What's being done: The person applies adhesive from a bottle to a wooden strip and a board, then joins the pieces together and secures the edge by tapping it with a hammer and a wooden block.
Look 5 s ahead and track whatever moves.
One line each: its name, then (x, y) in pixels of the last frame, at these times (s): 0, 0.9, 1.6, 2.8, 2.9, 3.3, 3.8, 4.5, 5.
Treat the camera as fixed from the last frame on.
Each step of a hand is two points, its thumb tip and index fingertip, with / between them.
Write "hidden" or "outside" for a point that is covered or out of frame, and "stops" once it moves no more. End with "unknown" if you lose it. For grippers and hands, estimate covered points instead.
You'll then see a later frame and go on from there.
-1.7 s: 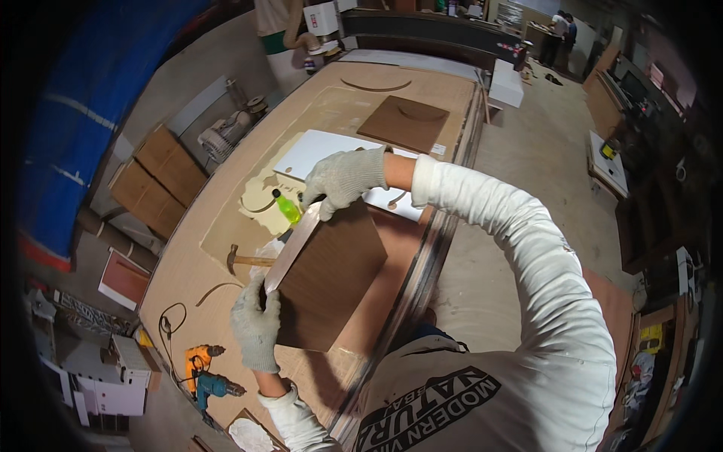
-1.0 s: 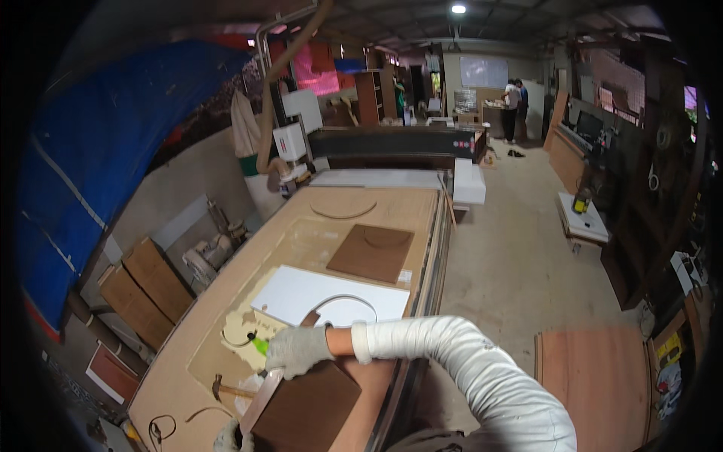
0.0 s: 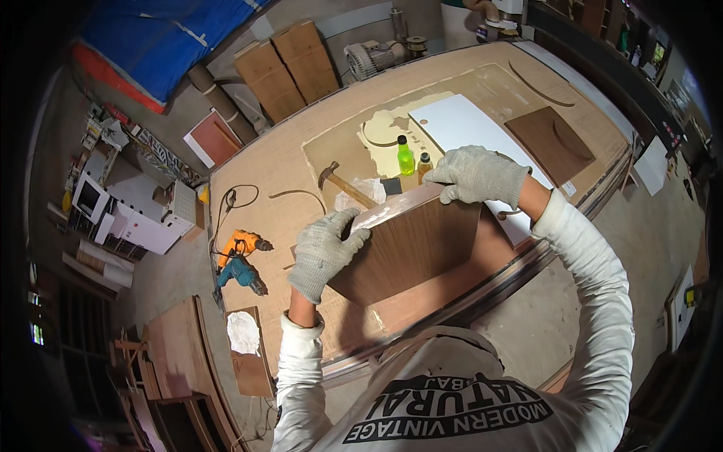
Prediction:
brown wood-grain board: (409, 246) (413, 247) (424, 245) (434, 235) (437, 233) (436, 238) stops
long wood-grain edge banding strip: (395, 207) (404, 201) (417, 195) (431, 188) (433, 188) (427, 192) (433, 190) (443, 188) (443, 186)
left hand: (366, 233)/(354, 213) (375, 224)/(366, 206) (408, 210)/(401, 189) (407, 205)/(400, 194) (409, 206)/(402, 196) (410, 207)/(403, 194) (433, 207)/(430, 189) (441, 198)/(435, 188) (447, 197)/(441, 185)
right hand: (446, 200)/(432, 183) (443, 199)/(437, 183) (440, 192)/(439, 185) (502, 158)/(502, 173) (506, 170)/(494, 188) (482, 178)/(470, 171) (477, 176)/(465, 175) (470, 186)/(465, 181) (470, 193)/(466, 183)

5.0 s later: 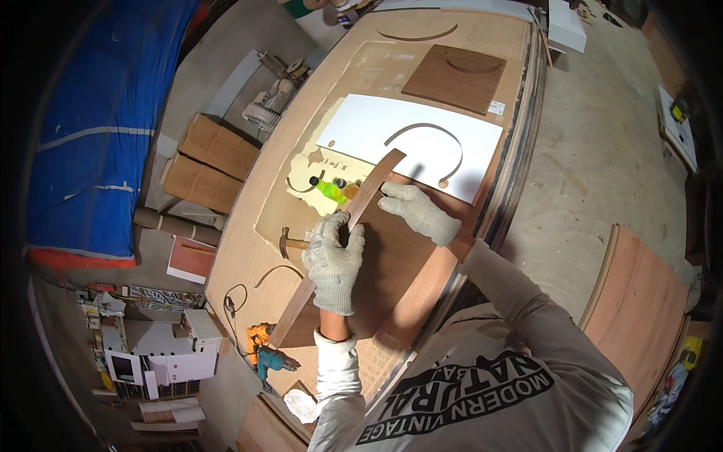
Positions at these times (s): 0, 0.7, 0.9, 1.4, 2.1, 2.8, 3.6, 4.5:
brown wood-grain board: (378, 262) (383, 262) (380, 260) (337, 304) (340, 307) (334, 333) (331, 341) (336, 317)
long wood-grain edge banding strip: (351, 215) (352, 208) (350, 209) (318, 276) (310, 283) (314, 288) (311, 294) (329, 277)
left hand: (355, 226)/(344, 219) (358, 222)/(349, 216) (359, 221)/(351, 214) (365, 220)/(359, 216) (302, 320)/(290, 309) (302, 338)/(281, 318) (302, 335)/(293, 322) (302, 331)/(295, 321)
right hand: (382, 201)/(378, 191) (380, 181)/(370, 185) (392, 179)/(385, 176) (352, 196)/(346, 189) (341, 238)/(326, 226) (308, 327)/(284, 313) (304, 330)/(281, 319) (245, 338)/(226, 319)

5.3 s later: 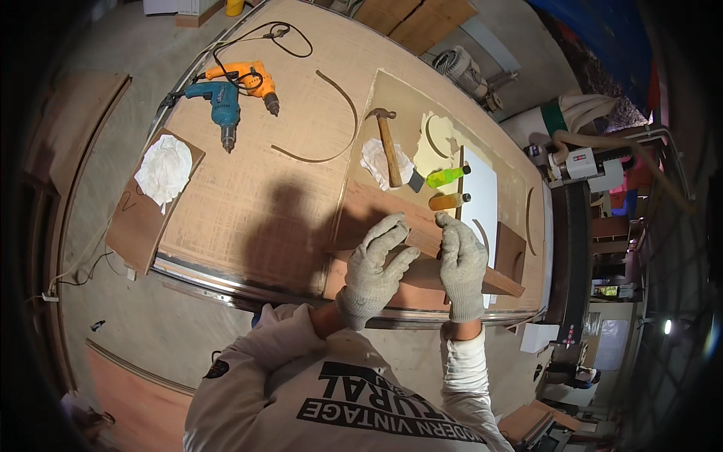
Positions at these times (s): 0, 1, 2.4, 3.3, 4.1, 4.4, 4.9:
brown wood-grain board: (418, 277) (425, 253) (439, 267) (469, 274) (462, 277) (473, 276) (467, 278)
long wood-grain edge banding strip: (427, 243) (478, 231) (485, 242) (481, 246) (488, 256) (480, 254) (476, 249)
left hand: (414, 255)/(405, 228) (383, 193)/(381, 150) (416, 195)/(428, 164) (460, 224)/(449, 223) (462, 232)/(454, 229) (459, 234)/(452, 232) (467, 237)/(460, 229)
right hand: (447, 231)/(444, 220) (440, 189)/(435, 182) (475, 203)/(485, 186) (508, 238)/(528, 220) (480, 253)/(497, 213) (496, 259)/(513, 225) (481, 258)/(503, 224)

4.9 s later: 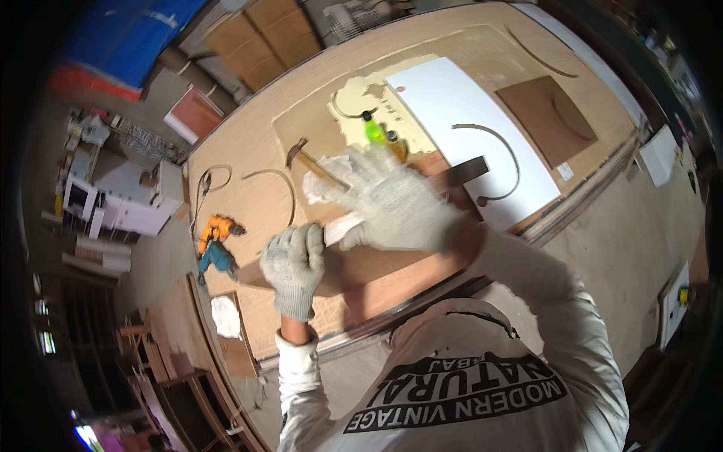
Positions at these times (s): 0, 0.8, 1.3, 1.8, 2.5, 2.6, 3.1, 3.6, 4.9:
brown wood-grain board: (361, 262) (360, 254) (354, 238) (353, 241) (356, 240) (354, 242) (361, 241) (366, 253) (348, 256)
long wood-grain edge banding strip: (342, 228) (348, 218) (330, 179) (342, 178) (345, 179) (345, 181) (358, 178) (311, 223) (323, 217)
left hand: (324, 228)/(316, 226) (345, 236)/(316, 226) (329, 193)/(314, 185) (342, 190)/(330, 172) (345, 192)/(331, 169) (342, 194)/(329, 171) (358, 192)/(347, 166) (405, 200)/(383, 181) (275, 258)/(274, 222)
right hand: (347, 236)/(327, 185) (405, 206)/(392, 177) (377, 175)/(371, 154) (363, 184)/(363, 168) (365, 182)/(362, 161) (366, 178)/(360, 158) (418, 171)/(390, 150) (430, 198)/(398, 175) (429, 195)/(403, 169)

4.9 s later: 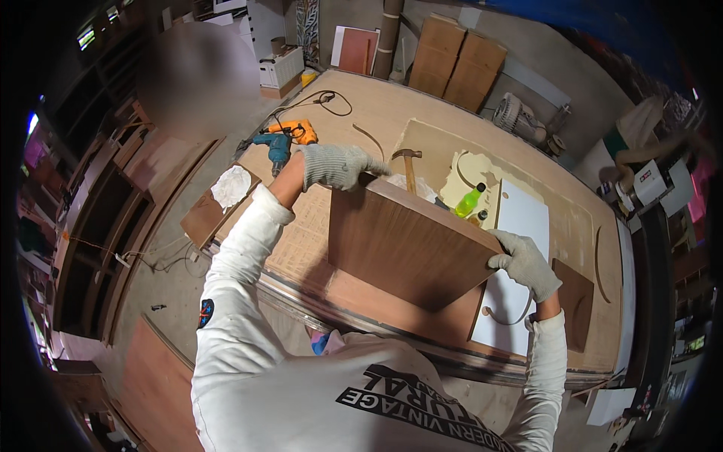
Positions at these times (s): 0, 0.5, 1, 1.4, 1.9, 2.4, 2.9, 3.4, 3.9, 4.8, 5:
brown wood-grain board: (409, 246) (421, 239) (426, 254) (424, 257) (425, 265) (437, 262) (430, 259) (425, 259) (411, 263) (393, 290) (387, 306)
long wood-grain edge banding strip: (424, 208) (447, 190) (446, 221) (444, 226) (431, 230) (455, 231) (482, 242) (412, 223) (431, 242) (378, 272) (399, 294)
left hand: (366, 193)/(389, 175) (434, 195)/(435, 180) (432, 233)/(426, 211) (428, 238)/(423, 214) (427, 243)/(428, 222) (433, 237)/(423, 217) (499, 259)/(474, 243) (510, 266)/(475, 252) (440, 216)/(423, 209) (472, 290)/(459, 268) (405, 258)/(399, 224)
right hand: (490, 264)/(490, 234) (515, 214)/(512, 202) (508, 171)/(523, 136) (488, 189)/(512, 152) (438, 216)/(464, 181) (544, 253)/(569, 248) (444, 286)/(472, 273) (444, 282)/(463, 275) (452, 293)/(465, 285) (455, 314)/(461, 304) (453, 323)/(457, 314)

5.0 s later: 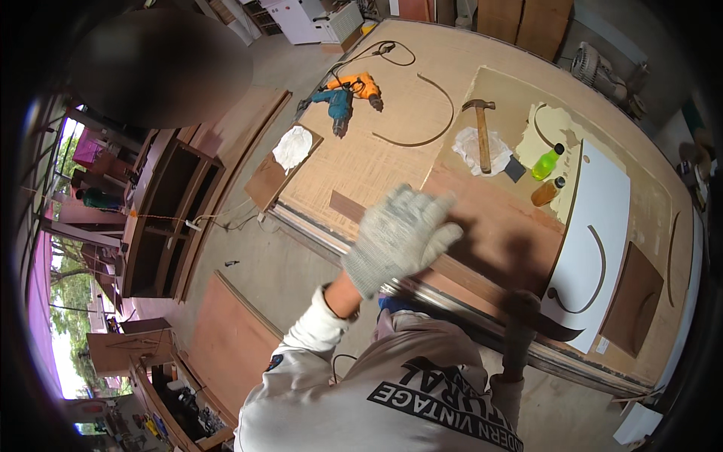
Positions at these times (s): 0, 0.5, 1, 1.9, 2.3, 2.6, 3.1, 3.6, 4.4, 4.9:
brown wood-grain board: (446, 277) (464, 259) (419, 259) (409, 297) (439, 202) (440, 196) (455, 205) (436, 217) (444, 213) (448, 220)
long wood-grain edge banding strip: (454, 271) (472, 243) (414, 265) (396, 343) (410, 319) (421, 311) (455, 270) (453, 280) (477, 261) (472, 276)
left hand: (457, 238)/(452, 197) (464, 205)/(454, 168) (498, 316)/(502, 279) (364, 240)/(378, 244) (345, 152)/(362, 155) (335, 156)/(356, 153) (376, 226)/(379, 214) (350, 252)/(349, 230) (403, 289)/(395, 272) (402, 258)/(408, 189)
right hand: (513, 305)/(519, 296) (512, 298)/(521, 288) (496, 316)/(506, 298) (501, 318)/(494, 310) (560, 216)/(548, 199) (546, 218)/(543, 188) (540, 206)/(539, 188) (509, 201)/(510, 187) (480, 143)/(479, 144) (487, 148)/(489, 143)

